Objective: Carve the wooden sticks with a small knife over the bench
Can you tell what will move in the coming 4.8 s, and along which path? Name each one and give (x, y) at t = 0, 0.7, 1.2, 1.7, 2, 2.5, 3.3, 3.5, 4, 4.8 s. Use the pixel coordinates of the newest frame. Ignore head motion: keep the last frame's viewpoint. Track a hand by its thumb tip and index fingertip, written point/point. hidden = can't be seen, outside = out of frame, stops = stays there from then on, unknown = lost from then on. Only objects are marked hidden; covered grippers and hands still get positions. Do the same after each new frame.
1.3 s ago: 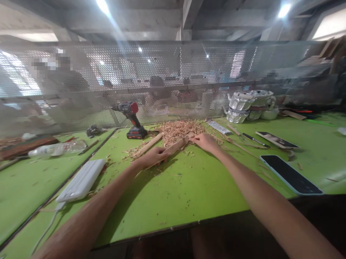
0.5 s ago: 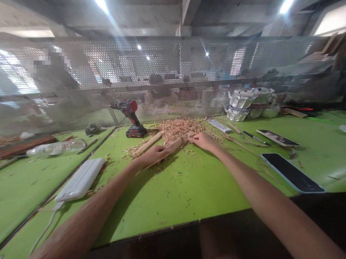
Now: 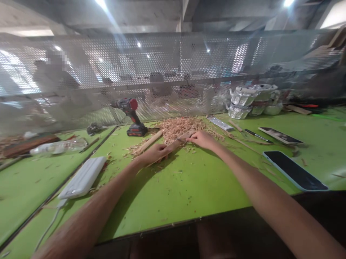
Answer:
flat pointed wooden stick: (172, 146) (168, 145) (165, 144) (166, 145) (165, 145) (165, 145) (166, 146) (167, 145) stops
small carving knife: (183, 140) (191, 135) (183, 134) (183, 135) (183, 135) (182, 135) (181, 136) (181, 136) (189, 134) (184, 138)
left hand: (175, 148)/(167, 157) (173, 147)/(169, 152) (172, 148)/(171, 141) (173, 151)/(172, 143) (173, 151)/(172, 144) (173, 151)/(172, 147) (174, 150)/(172, 150) (174, 149)/(172, 149) (173, 152)/(173, 148) (174, 152)/(173, 146)
right hand: (186, 138)/(196, 146) (190, 135)/(197, 143) (185, 136)/(182, 134) stops

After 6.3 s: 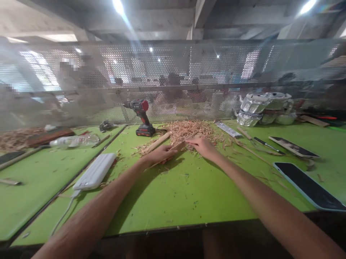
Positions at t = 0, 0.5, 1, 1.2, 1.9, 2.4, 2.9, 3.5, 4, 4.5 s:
small carving knife: (185, 142) (187, 142) (189, 141) (190, 141) (209, 132) (202, 132) (193, 134) (187, 141) (185, 139) (189, 133)
left hand: (179, 152)/(173, 156) (181, 155)/(177, 155) (180, 156)/(178, 154) (180, 156)/(177, 155) (178, 156)/(176, 152) (178, 147)/(177, 147) (180, 150)/(180, 142) (183, 154)/(185, 145) unknown
right hand: (190, 144)/(183, 142) (194, 143)/(188, 143) (195, 142)/(189, 142) (195, 142)/(190, 142) (209, 136)/(205, 136) (202, 133)/(201, 133) (191, 134)/(192, 141) (189, 142)/(190, 143) (190, 141)/(190, 142) (195, 132)/(194, 134)

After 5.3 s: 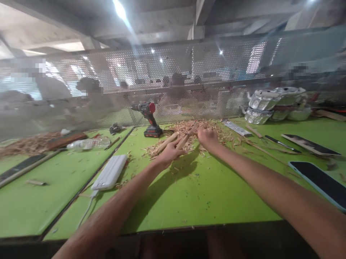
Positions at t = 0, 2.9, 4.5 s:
small carving knife: (196, 132) (199, 138) (204, 131)
left hand: (188, 151)/(187, 136) (188, 143)/(191, 141) (181, 138)/(187, 139)
right hand: (201, 132)/(201, 135) (203, 140)/(202, 142) (204, 132)/(206, 136)

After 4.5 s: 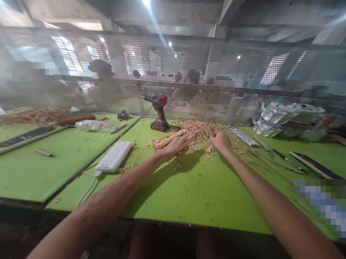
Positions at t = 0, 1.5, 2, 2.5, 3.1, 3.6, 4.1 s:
flat pointed wooden stick: (187, 140) (193, 141) (190, 141) (194, 144) (195, 143) (196, 143) (192, 138)
small carving knife: (211, 135) (208, 130) (224, 131) (224, 128) (224, 124) (209, 130) (205, 140)
left hand: (189, 137)/(193, 140) (194, 140)/(197, 142) (195, 140)/(196, 137) (198, 146)/(199, 142) (196, 148)/(196, 138) (198, 146)/(197, 144) (192, 140)/(189, 148)
right hand: (211, 136)/(211, 140) (212, 129)/(211, 131) (228, 132)/(228, 135) unknown

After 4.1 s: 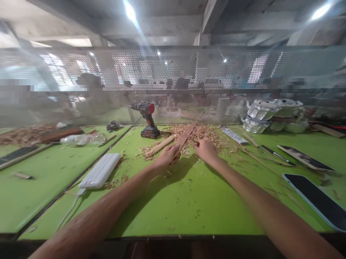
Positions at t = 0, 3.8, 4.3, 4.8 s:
flat pointed wooden stick: (181, 142) (174, 143) (173, 139) (176, 140)
small carving knife: (195, 142) (188, 145) (192, 143) (194, 140)
left hand: (181, 144)/(179, 152) (175, 144)/(172, 149) (174, 145)/(173, 145) (176, 146)/(173, 148)
right hand: (193, 144)/(196, 149) (192, 147)/(189, 151) (195, 145)/(193, 152) (190, 140)/(195, 148)

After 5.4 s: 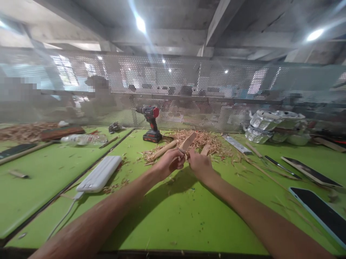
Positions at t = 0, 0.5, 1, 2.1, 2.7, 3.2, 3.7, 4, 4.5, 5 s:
flat pointed wooden stick: (183, 147) (184, 147) (185, 148) hidden (190, 155) (189, 160) (193, 158) (195, 156) (192, 158) (190, 165)
small carving knife: (185, 153) (184, 153) (187, 150) (192, 152) (207, 140) (196, 148) (200, 143) (201, 141) (198, 142) (194, 148)
left hand: (184, 156)/(181, 155) (187, 156)/(181, 156) (193, 155)/(185, 157) unknown
right hand: (191, 155)/(190, 156) (191, 155)/(191, 157) (194, 153)/(194, 155) (198, 154)/(197, 155) (204, 145)/(202, 150) (189, 147)/(194, 156) unknown

